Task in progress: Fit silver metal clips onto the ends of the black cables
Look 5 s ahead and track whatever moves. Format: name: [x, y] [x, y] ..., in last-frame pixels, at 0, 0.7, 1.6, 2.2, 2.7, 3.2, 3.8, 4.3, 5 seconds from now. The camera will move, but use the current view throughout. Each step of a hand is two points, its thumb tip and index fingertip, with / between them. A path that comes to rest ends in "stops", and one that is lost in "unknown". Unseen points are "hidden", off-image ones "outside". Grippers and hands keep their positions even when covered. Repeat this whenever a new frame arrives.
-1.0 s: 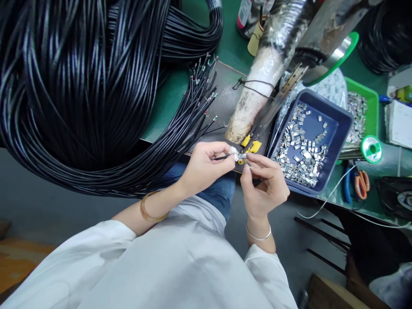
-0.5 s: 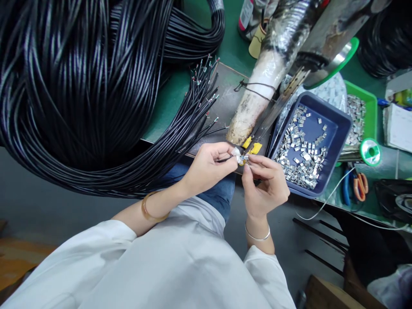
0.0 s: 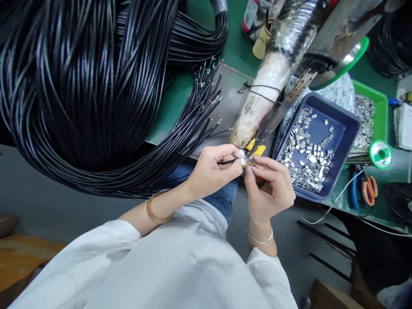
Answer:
black cable: [227, 161] [226, 161] [225, 164] [226, 164] [222, 171] [220, 178] [226, 162] [225, 163] [223, 169]
silver metal clip: [248, 160] [249, 159] [247, 163] [248, 161] [248, 165] [248, 169] [249, 161] [248, 162] [247, 170]
left hand: [245, 164]/[239, 168] [246, 162]/[240, 165] [245, 163]/[238, 169] [245, 165]/[243, 170] [245, 175]/[246, 176] [241, 176]/[246, 175] [244, 161]/[242, 167] [245, 162]/[242, 166] [242, 170]/[240, 175]
right hand: [247, 168]/[251, 170] [248, 170]/[252, 172] [247, 170]/[250, 171] [247, 168]/[250, 167] [263, 181]/[269, 175] [258, 176]/[259, 176] [249, 169]/[253, 172] [247, 171]/[251, 175] [260, 176]/[264, 180]

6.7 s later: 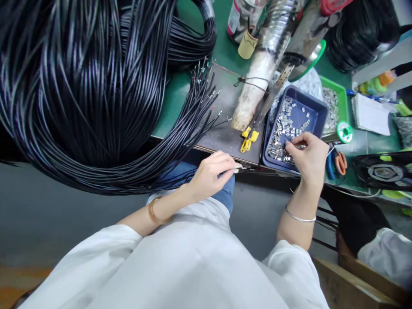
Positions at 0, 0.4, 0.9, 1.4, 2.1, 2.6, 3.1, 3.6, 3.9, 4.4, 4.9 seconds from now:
black cable: [225, 172] [226, 151] [232, 155] [235, 158] [231, 161] [228, 150] [229, 149] [228, 144] stops
silver metal clip: [287, 142] [273, 150] [250, 150] [253, 151] [248, 151] [246, 148] [249, 148] [246, 144] [247, 141] stops
left hand: [240, 171]/[242, 172] [243, 150]/[239, 147] [251, 156]/[247, 158] [254, 156]/[248, 168] [247, 157]/[244, 162] [251, 147]/[243, 153] [250, 151]/[243, 154] [247, 145]/[246, 149] [245, 142]/[246, 147] stops
right hand: [288, 143]/[291, 145] [277, 148]/[282, 154] [252, 153]/[251, 152] [256, 153]/[254, 155] [250, 157]/[249, 157] [266, 149]/[264, 149] [255, 157]/[256, 153] [247, 154]/[250, 154] [248, 150]/[250, 150] stops

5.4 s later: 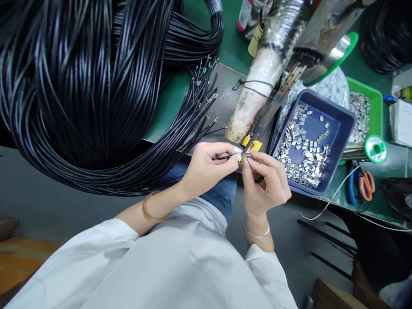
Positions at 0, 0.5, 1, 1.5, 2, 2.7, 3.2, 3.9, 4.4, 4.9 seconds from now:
black cable: [223, 157] [218, 160] [218, 157] [219, 165] [212, 169] [215, 171] [218, 162] [221, 157] [221, 187] hidden
silver metal clip: [244, 155] [243, 157] [242, 152] [244, 158] [240, 167] [240, 164] [242, 161] [244, 155] [237, 193] hidden
left hand: [240, 158]/[242, 163] [242, 162]/[239, 164] [242, 154]/[241, 160] [240, 165]/[241, 168] [236, 172]/[233, 179] [229, 173]/[239, 171] [237, 162]/[239, 164] [239, 157]/[243, 159] [235, 192]/[237, 190] [193, 128]/[199, 122]
right hand: [244, 162]/[246, 162] [245, 166]/[246, 165] [243, 160]/[244, 158] [246, 164]/[248, 163] [249, 176]/[251, 172] [237, 171]/[236, 172] [266, 174]/[276, 171] [244, 163]/[245, 165] [318, 189]/[346, 191] [301, 156]/[307, 159]

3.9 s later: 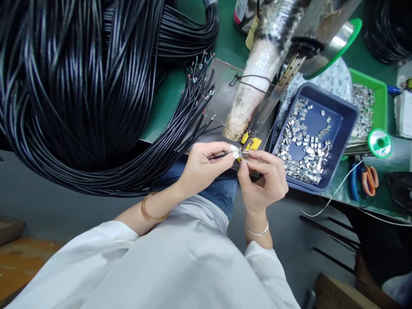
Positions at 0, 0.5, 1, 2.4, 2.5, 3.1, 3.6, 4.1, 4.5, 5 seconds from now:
black cable: [220, 155] [221, 186] hidden hidden hidden hidden hidden hidden hidden hidden
black cable: hidden hidden [197, 117] [218, 166] [221, 168] [222, 173] [219, 159] stops
silver metal clip: [243, 154] [237, 192] hidden hidden hidden hidden hidden hidden hidden hidden
silver metal clip: hidden hidden [305, 147] [243, 161] [243, 162] [244, 164] [245, 160] [243, 154] stops
left hand: [238, 155]/[242, 158] [234, 191]/[237, 189] [190, 127]/[198, 120] [247, 172]/[237, 172] [246, 171]/[239, 178] [242, 171]/[237, 182] [240, 163]/[239, 167] [240, 160]/[240, 161] [240, 155]/[242, 156] [238, 157]/[240, 160]
right hand: [244, 161]/[245, 163] [320, 187]/[349, 189] [303, 152]/[309, 155] [246, 167]/[245, 165] [246, 168]/[245, 166] [246, 170]/[245, 169] [253, 170]/[254, 171] [244, 165]/[245, 166] stops

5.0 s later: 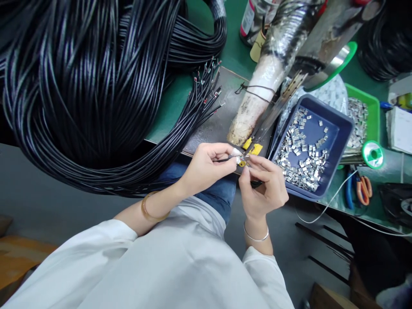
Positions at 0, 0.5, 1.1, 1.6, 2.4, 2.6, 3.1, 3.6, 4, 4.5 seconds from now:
black cable: [223, 159] [223, 157] [224, 159] [221, 158] [221, 162] [221, 167] [225, 168] [225, 159] [224, 161] [222, 196]
silver metal clip: [245, 158] [245, 156] [247, 157] [245, 159] [247, 160] [245, 162] [247, 163] [246, 159] [246, 160] [237, 206]
left hand: [241, 161]/[242, 164] [240, 159]/[241, 164] [242, 160]/[244, 162] [242, 161]/[239, 165] [243, 167]/[240, 176] [237, 169]/[243, 176] [237, 167]/[242, 167] [242, 163]/[242, 164] [242, 163]/[242, 164] [231, 201]/[235, 203]
right hand: [243, 167]/[246, 169] [245, 167]/[247, 169] [247, 169]/[249, 170] [245, 167]/[246, 169] [263, 173]/[268, 171] [239, 172]/[240, 173] [280, 179]/[293, 173] [246, 167]/[248, 170] [244, 168]/[247, 171] unknown

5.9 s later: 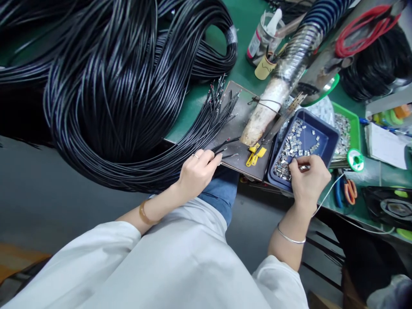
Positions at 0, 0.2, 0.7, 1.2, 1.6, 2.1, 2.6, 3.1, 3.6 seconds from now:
black cable: [220, 147] [221, 146] [216, 117] [222, 131] [215, 136] stops
black cable: hidden hidden hidden hidden hidden [199, 129] [240, 177] [236, 165] [236, 169]
silver metal clip: hidden hidden hidden hidden hidden hidden [301, 163] [255, 164] [252, 165]
left hand: [219, 162]/[222, 156] [217, 160]/[222, 156] [216, 122]/[220, 126] [220, 135]/[223, 132] [207, 145]/[211, 141] [205, 126]/[203, 126] [255, 188]/[254, 187] [258, 169]/[253, 170] [248, 169]/[249, 173]
right hand: [295, 163]/[298, 166] [294, 163]/[297, 166] [294, 163]/[296, 166] [325, 172]/[327, 175] [296, 168]/[299, 172] [294, 165]/[296, 168] [301, 163]/[301, 167] [258, 167]/[257, 167] [255, 171]/[253, 167]

